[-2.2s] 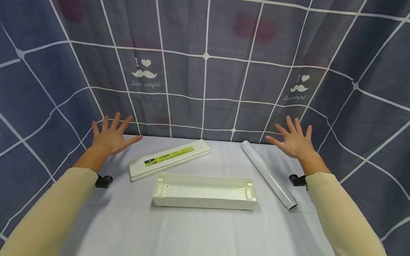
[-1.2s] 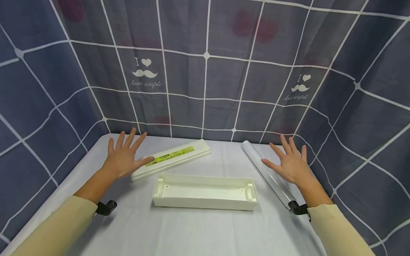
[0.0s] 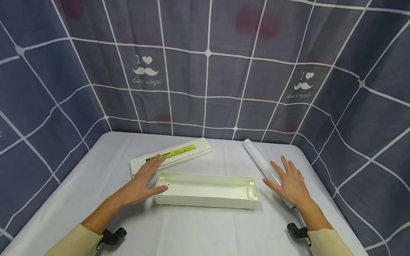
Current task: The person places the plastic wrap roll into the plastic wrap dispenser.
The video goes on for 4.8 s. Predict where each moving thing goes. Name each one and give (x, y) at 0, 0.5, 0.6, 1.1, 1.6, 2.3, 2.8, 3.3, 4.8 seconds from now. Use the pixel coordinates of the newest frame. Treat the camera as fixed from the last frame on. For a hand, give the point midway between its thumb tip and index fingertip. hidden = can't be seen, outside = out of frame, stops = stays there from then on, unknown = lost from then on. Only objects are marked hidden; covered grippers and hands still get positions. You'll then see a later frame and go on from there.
white plastic wrap roll: (269, 172) (269, 172) (269, 172) (269, 172) (269, 172) (269, 172) (269, 173) (269, 172) (263, 167)
left hand: (163, 174) (164, 181) (164, 183) (162, 185) (162, 187) stops

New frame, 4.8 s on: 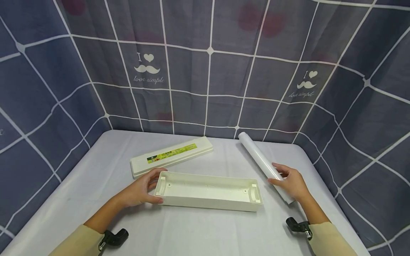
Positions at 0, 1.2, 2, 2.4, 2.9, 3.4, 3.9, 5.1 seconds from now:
white plastic wrap roll: (265, 166) (258, 159) (251, 160) (245, 161) (239, 161) (231, 163) (222, 166) (211, 180)
right hand: (270, 173) (265, 167) (258, 168) (253, 169) (248, 169) (240, 173) (234, 175) (227, 186)

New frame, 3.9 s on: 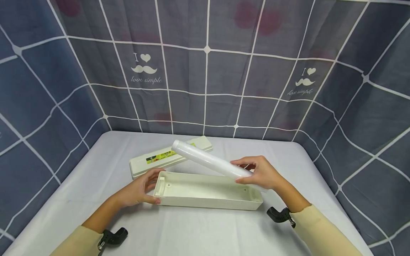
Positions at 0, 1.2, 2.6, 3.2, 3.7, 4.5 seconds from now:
white plastic wrap roll: (220, 166) (209, 180) (208, 186) stops
right hand: (232, 174) (225, 185) (223, 191) (223, 192) stops

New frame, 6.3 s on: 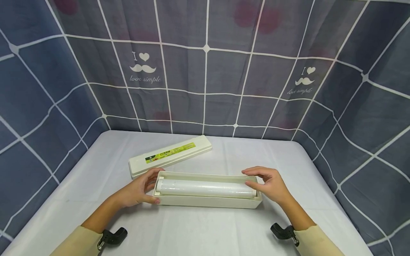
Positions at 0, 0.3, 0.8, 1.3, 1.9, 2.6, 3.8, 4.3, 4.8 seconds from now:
left hand: (160, 188) (160, 188) (159, 188) (159, 187) (159, 188) (150, 185) (133, 172) (134, 170) (133, 167)
right hand: (245, 181) (253, 180) (257, 179) (258, 184) (256, 189) (254, 192) stops

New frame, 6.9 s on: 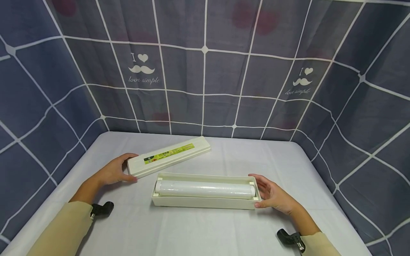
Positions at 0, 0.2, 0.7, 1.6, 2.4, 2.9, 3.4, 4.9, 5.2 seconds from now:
white dispenser lid with green label: (169, 154) (169, 154) (169, 154) (171, 154) (173, 153) (174, 148) (179, 146) (190, 147) (192, 150)
left hand: (135, 170) (135, 170) (134, 169) (137, 168) (138, 166) (139, 163) (141, 161) (148, 163) (149, 165)
right hand: (252, 192) (252, 192) (252, 192) (252, 192) (252, 192) (252, 192) (252, 192) (243, 160) (244, 152)

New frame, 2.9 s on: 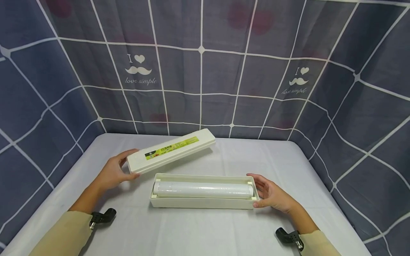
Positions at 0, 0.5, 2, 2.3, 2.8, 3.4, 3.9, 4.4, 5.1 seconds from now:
white dispenser lid with green label: (172, 149) (176, 147) (188, 148) (190, 150) (194, 156) (196, 160) (197, 162) (199, 165) (203, 169)
left hand: (137, 164) (139, 162) (146, 164) (147, 166) (150, 169) (151, 172) (152, 172) (154, 171) (157, 173)
right hand: (250, 192) (251, 192) (241, 160) (242, 151) (240, 148) (237, 157) (238, 162) (240, 167) (244, 174)

